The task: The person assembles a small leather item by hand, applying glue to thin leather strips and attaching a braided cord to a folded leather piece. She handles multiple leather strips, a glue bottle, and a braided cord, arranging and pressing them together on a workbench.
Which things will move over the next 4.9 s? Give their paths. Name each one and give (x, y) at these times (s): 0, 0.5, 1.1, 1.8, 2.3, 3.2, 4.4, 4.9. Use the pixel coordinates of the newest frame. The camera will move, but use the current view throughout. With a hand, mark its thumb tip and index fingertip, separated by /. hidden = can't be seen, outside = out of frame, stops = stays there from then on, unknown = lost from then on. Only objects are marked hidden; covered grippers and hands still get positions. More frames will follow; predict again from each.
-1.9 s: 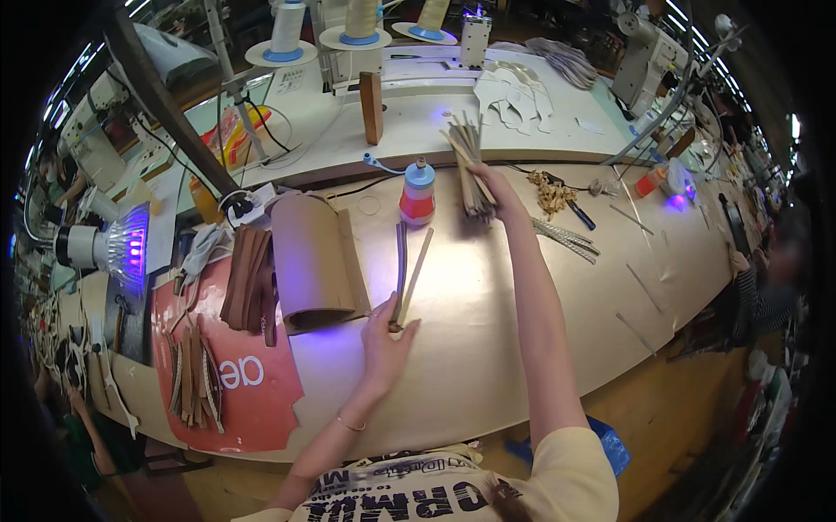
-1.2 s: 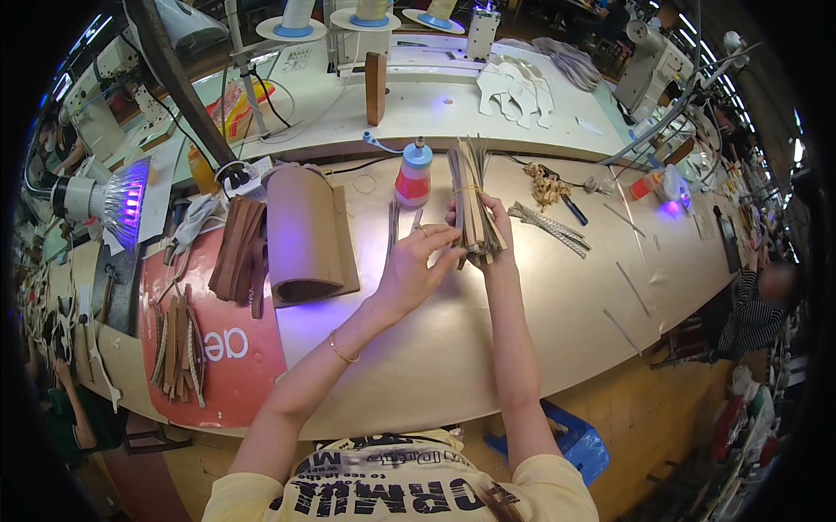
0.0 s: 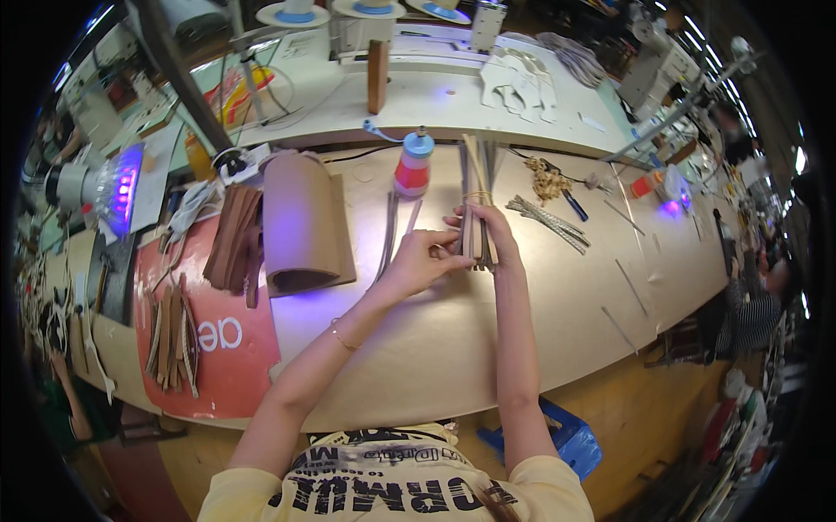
large bundle of leather strips: (478, 206) (476, 179) (462, 151) stops
small bunch of leather strips: (396, 228) (396, 228) (396, 228) (392, 240) (454, 272) (479, 267) stops
dark leather strip: hidden (443, 246) (398, 233) (389, 240) hidden hidden hidden hidden
thin gray leather strip: (624, 218) (624, 218) (624, 218) (624, 218) (621, 212) (626, 218) (566, 391) (558, 395)
left hand: (461, 258)/(456, 239) (426, 272)/(428, 273) (384, 285)/(383, 279) (384, 291)/(357, 254) (429, 316)/(428, 289) (464, 310)/(463, 274) (547, 383)/(554, 357) (553, 384)/(549, 384)
right hand: (474, 202)/(458, 207) (461, 180)/(467, 175) (483, 194)/(501, 183) (619, 219)/(621, 207) (623, 221)/(622, 206) (630, 229)/(631, 221) (567, 396)/(561, 398) (561, 406)/(568, 406)

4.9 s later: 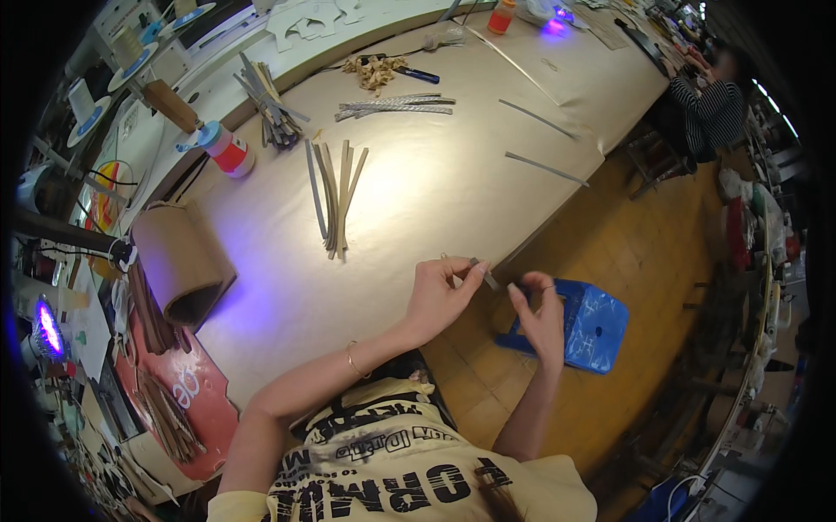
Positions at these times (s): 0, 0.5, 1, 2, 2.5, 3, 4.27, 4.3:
thin gray leather strip: (491, 279) (525, 251) (554, 218) (550, 236) stops
thin gray leather strip: (547, 168) (547, 168) (547, 168) (547, 168) (542, 167) (583, 158) (530, 149) (530, 149)
left hand: (482, 268)/(483, 269) (518, 253)/(513, 230) (479, 251)/(484, 222) (479, 253)/(482, 235) (481, 251)/(482, 233) (482, 252)/(482, 235) stops
right hand: (519, 286)/(530, 281) (535, 248)/(532, 246) (551, 214)/(546, 231) (557, 220)/(558, 224) (515, 160)/(520, 154) (575, 145)/(574, 141) (527, 151)/(530, 151) (527, 151)/(530, 151)

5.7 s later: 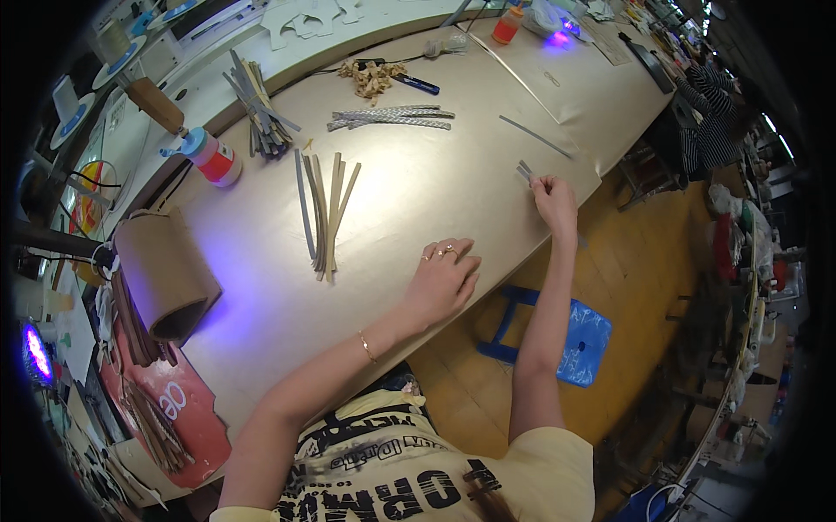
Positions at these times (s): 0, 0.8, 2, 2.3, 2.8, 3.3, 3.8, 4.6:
thin gray leather strip: (536, 187) (533, 188) (542, 205) stops
gray leather strip with tan underside: hidden hidden (300, 213) (289, 299) (269, 311) (251, 315) (262, 339) (208, 328)
left hand: (473, 276)/(476, 261) (468, 286)/(472, 272) (264, 274)/(261, 257) (222, 270)/(232, 254) (213, 296)/(207, 286) (233, 318)/(228, 297) (239, 333)/(231, 327) (239, 339)/(217, 322)
right hand: (534, 178)/(538, 190) (544, 176)/(562, 189) (300, 212)/(308, 214) (286, 299)/(292, 300) (260, 285)/(273, 264) (252, 315)/(259, 317) (254, 320)/(253, 326) (239, 331)/(237, 331)

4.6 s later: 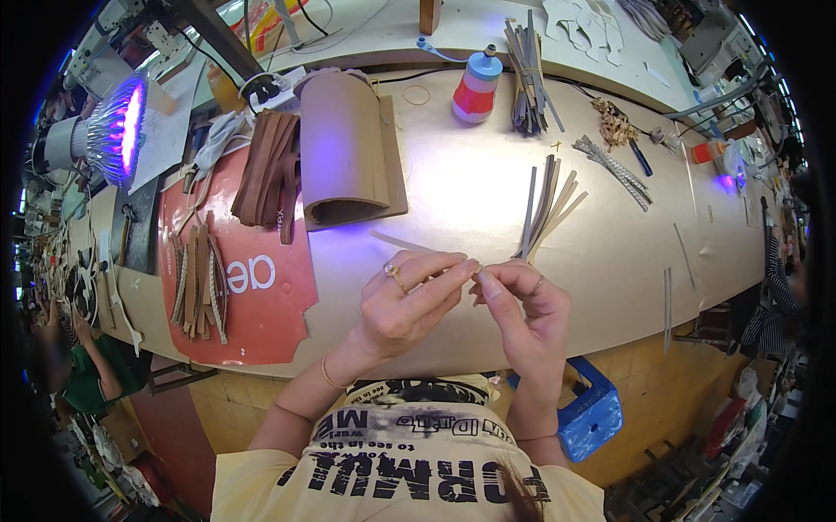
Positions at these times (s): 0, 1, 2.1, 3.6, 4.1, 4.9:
gray leather strip with tan underside: (425, 251) (417, 250) (464, 289) (557, 356) (565, 350) hidden
curled tan backing paper: hidden hidden hidden (417, 269) (435, 283) (391, 267)
left hand: (453, 281)/(469, 260) (447, 286)/(464, 263) (452, 278)/(460, 271) (392, 235)/(401, 235) (399, 243)/(408, 248) (379, 243)/(388, 267)
right hand: (484, 281)/(476, 278) (481, 282)/(471, 278) (473, 294)/(474, 291) (563, 355)/(561, 354) (565, 352)/(578, 346) (523, 275)/(531, 252)

